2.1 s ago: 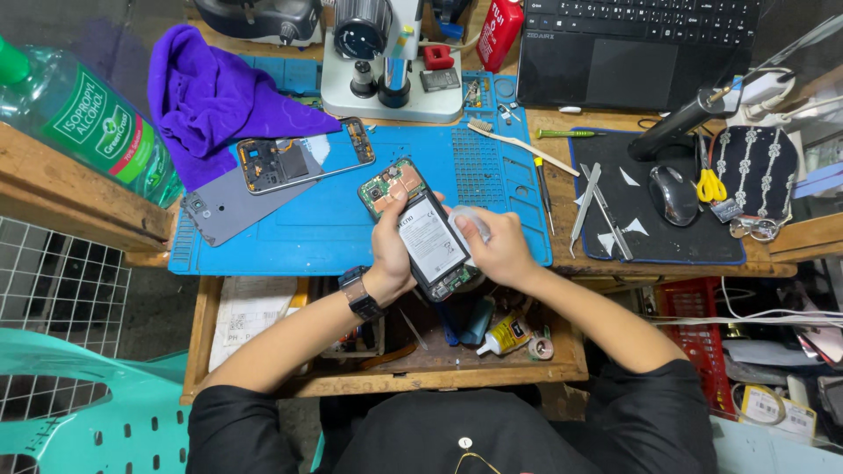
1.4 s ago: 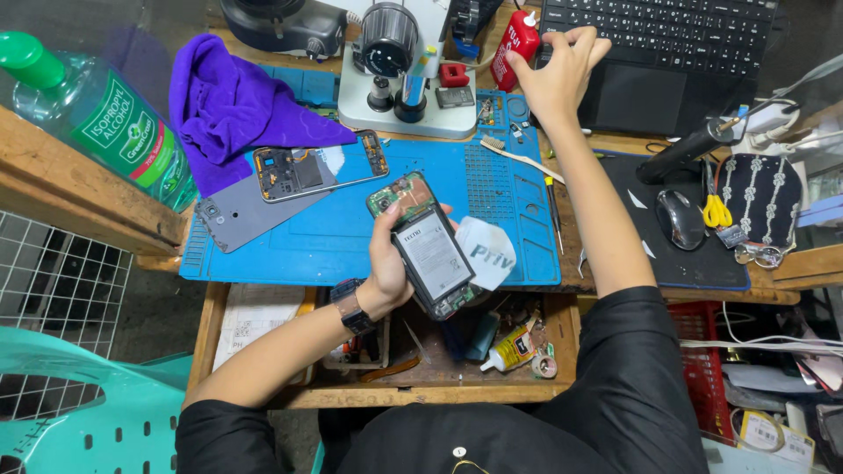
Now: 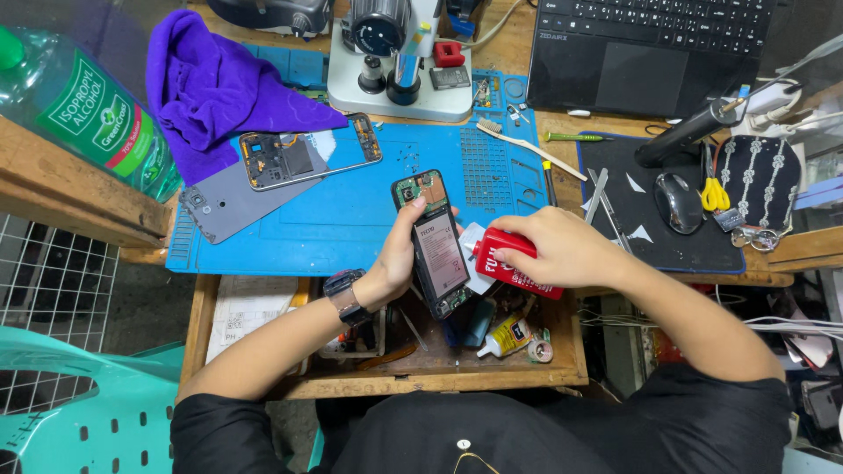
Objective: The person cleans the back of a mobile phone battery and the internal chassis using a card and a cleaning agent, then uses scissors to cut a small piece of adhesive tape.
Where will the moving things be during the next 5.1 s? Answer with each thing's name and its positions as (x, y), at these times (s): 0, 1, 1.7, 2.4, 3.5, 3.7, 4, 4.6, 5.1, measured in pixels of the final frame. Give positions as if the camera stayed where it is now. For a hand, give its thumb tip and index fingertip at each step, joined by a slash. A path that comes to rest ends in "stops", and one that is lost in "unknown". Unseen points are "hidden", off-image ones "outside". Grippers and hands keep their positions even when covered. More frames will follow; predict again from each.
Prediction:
red Fuji fluid can: (518, 263) (526, 259) (530, 254) (546, 123) (514, 36) stops
left hand: (417, 198)/(456, 213) (416, 195)/(458, 214) (404, 190)/(455, 210) (391, 186)/(454, 203) (370, 186)/(452, 202) (375, 187)/(454, 204) (376, 188)/(452, 203) (371, 189)/(448, 206) (369, 190)/(445, 204)
right hand: (498, 257)/(490, 236) (506, 247)/(498, 234) (501, 245)/(503, 232) (547, 111)/(558, 84) (503, 210)/(495, 217) (491, 250)/(479, 261) (489, 235)/(485, 251) (478, 231)/(479, 246) (476, 237)/(471, 254)

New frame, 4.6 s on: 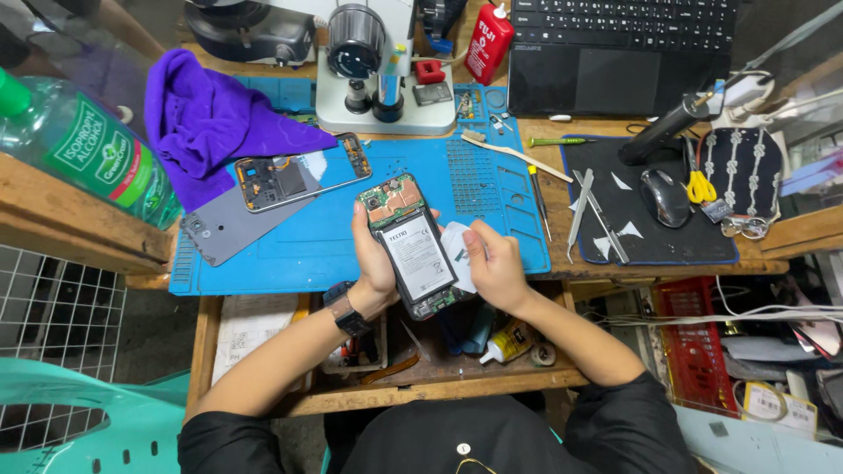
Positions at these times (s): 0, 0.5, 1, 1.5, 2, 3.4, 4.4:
left hand: (357, 200)/(433, 212) (355, 202)/(430, 210) (350, 202)/(425, 209) (350, 203)/(426, 211) (350, 204)/(426, 214) (343, 208)/(415, 207) (340, 215)/(418, 207)
right hand: (464, 234)/(466, 248) (463, 241)/(459, 257) (458, 234)/(462, 252) (462, 249)/(456, 254) (463, 254)/(456, 261) (459, 247)/(452, 249) (465, 243)/(453, 256)

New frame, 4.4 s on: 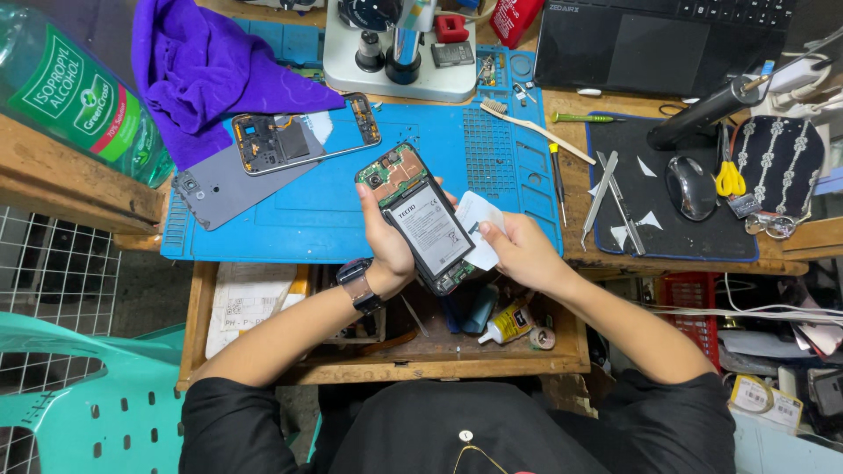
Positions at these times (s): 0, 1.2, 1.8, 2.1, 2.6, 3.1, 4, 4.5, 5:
left hand: (353, 185)/(436, 182) (353, 182)/(437, 187) (355, 179)/(435, 177) (365, 181)/(445, 187) (375, 182)/(442, 191) (374, 183)/(442, 188) (356, 182)/(440, 185) stops
right hand: (482, 224)/(468, 235) (474, 217)/(464, 218) (489, 185)/(492, 196) (466, 171)/(459, 159) (447, 196)/(442, 180) (456, 210)/(454, 183) (471, 218)/(473, 226) (471, 211)/(476, 218) (466, 218)/(469, 224)

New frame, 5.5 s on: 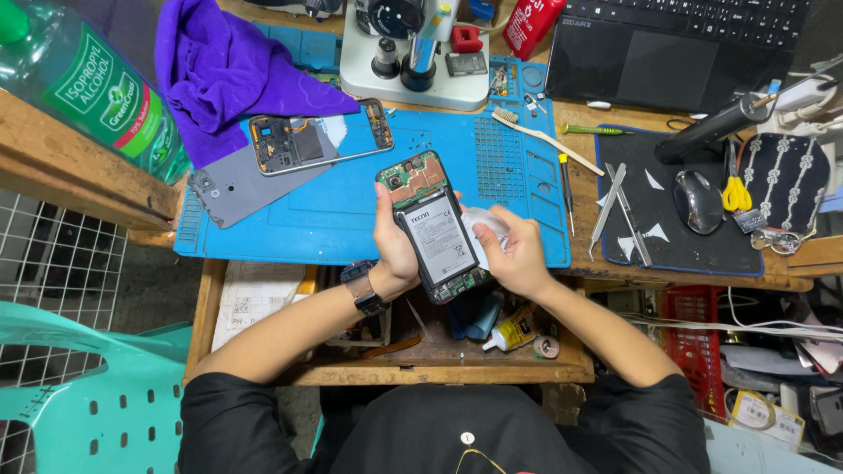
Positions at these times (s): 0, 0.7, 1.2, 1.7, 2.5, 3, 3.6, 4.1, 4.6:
white plastic pry card: (483, 232) (478, 221) (479, 223) (479, 223) (488, 221) (495, 227) (502, 229) stops
left hand: (371, 184)/(451, 192) (368, 183)/(438, 181) (364, 185)/(440, 182) (370, 182)/(441, 183) (380, 168)/(429, 141) (388, 155)/(444, 134) (391, 152)/(444, 136) (393, 155)/(443, 134) (412, 167)/(444, 141)
right hand: (475, 226)/(475, 231) (469, 211)/(478, 220) (470, 213)/(477, 221) (472, 213)/(476, 220) (481, 209)/(489, 217) (491, 218)/(496, 230) (493, 235)/(486, 229) (498, 247)/(504, 277) (494, 250)/(502, 273)

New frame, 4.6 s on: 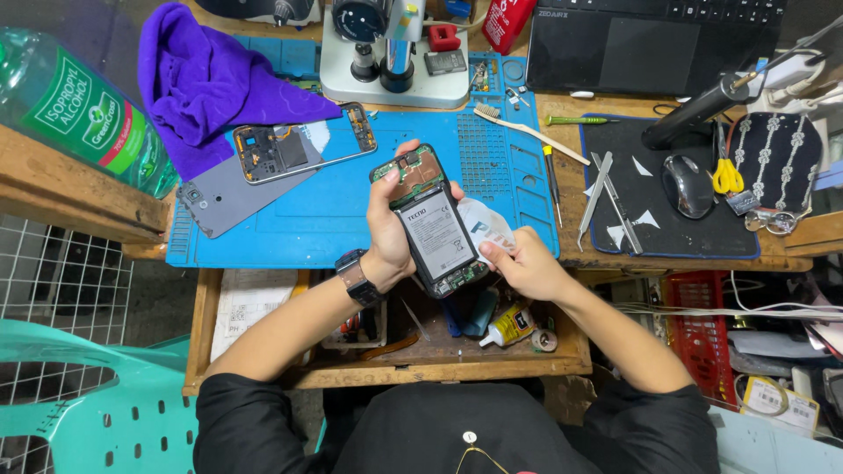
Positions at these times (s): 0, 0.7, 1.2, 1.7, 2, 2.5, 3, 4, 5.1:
opened phone with exposed battery: (431, 221) (428, 220) (429, 225) (429, 220) (429, 220) (439, 229) (441, 235) (439, 233) (433, 235)
white plastic pry card: (485, 229) (481, 229) (486, 235) (484, 226) (486, 226) (493, 242) (483, 242) (532, 235) (507, 260)
left hand: (391, 167)/(423, 139) (394, 179)/(415, 141) (405, 187)/(423, 145) (399, 177)/(418, 138) (399, 175)/(422, 138) (381, 165)/(442, 151) (387, 173)/(445, 161) (384, 171)/(438, 155) (372, 178)/(425, 159)
right hand: (481, 245)/(492, 268) (475, 244)/(485, 263) (478, 253)/(487, 271) (487, 247)/(499, 254) (493, 245)/(500, 258) (486, 235)/(476, 225) (477, 228)/(476, 231) (535, 223)/(526, 222) (497, 264)/(498, 250)

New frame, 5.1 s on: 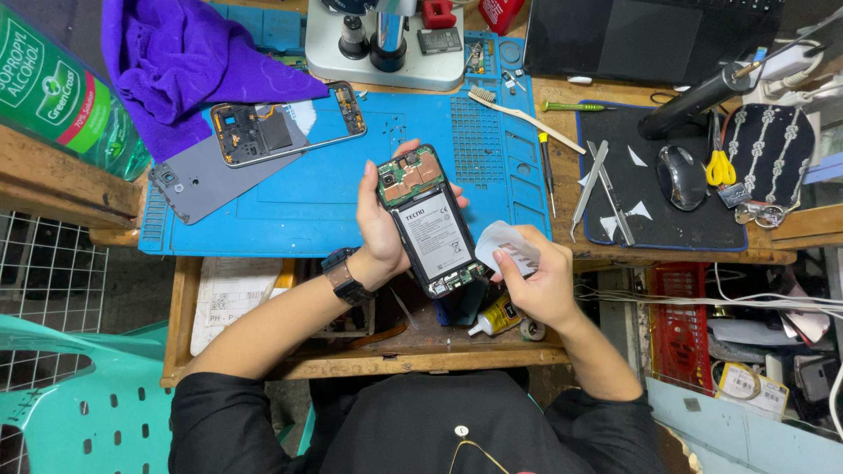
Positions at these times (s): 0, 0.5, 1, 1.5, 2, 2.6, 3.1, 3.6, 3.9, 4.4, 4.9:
white plastic pry card: (504, 248) (496, 236) (490, 232) (479, 221) (480, 223) (474, 221) (472, 210) (479, 223) (482, 230) (488, 236) (477, 232)
left hand: (365, 161)/(421, 141) (360, 157)/(416, 136) (361, 157)/(418, 138) (358, 158)/(416, 136) (366, 158)/(421, 140) (358, 157)/(418, 134) (358, 157)/(415, 134) (373, 159)/(426, 142) (381, 161)/(434, 146) (393, 155)/(447, 151) (390, 163)/(437, 160)
right hand: (495, 252)/(495, 237) (489, 240)/(488, 223) (481, 231)/(487, 225) (470, 217)/(474, 214) (472, 223)/(481, 223) (469, 220)/(475, 224) (466, 200)/(471, 208) (473, 216)/(478, 224) (477, 222)/(485, 232) (483, 230)/(485, 235) (477, 223)/(482, 231)

